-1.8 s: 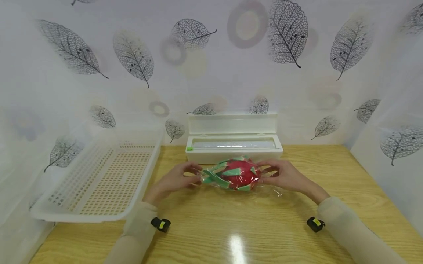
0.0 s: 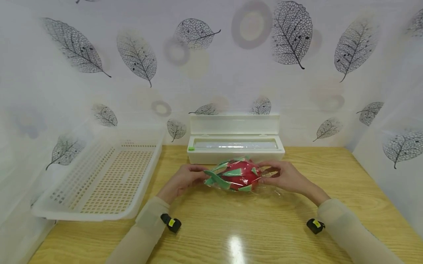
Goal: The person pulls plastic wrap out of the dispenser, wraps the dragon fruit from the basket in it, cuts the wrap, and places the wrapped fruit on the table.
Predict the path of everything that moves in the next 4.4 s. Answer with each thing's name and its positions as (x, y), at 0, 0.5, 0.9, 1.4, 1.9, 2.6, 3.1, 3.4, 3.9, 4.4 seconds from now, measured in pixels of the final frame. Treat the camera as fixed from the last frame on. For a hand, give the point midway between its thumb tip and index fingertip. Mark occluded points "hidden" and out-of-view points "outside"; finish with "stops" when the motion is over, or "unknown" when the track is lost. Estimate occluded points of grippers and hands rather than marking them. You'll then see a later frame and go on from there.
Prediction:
left hand: (208, 175) (205, 174) (203, 174) (205, 164) (232, 178) (234, 178) (239, 179) (242, 179) (244, 174) (246, 179)
right hand: (257, 174) (257, 175) (258, 175) (266, 173) (277, 177) (275, 171) (270, 168) (263, 165) (259, 167) (260, 176)

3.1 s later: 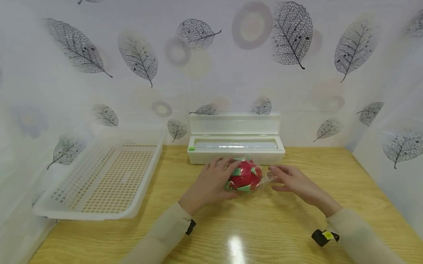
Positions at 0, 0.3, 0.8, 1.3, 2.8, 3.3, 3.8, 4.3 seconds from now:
clear plastic wrap sheet: (242, 177) (240, 175) (238, 174) (241, 181) (236, 179) stops
left hand: (240, 179) (243, 179) (244, 173) (247, 179) (208, 177) stops
right hand: (270, 168) (263, 165) (259, 167) (261, 176) (260, 176) (262, 177) (258, 180) (260, 181)

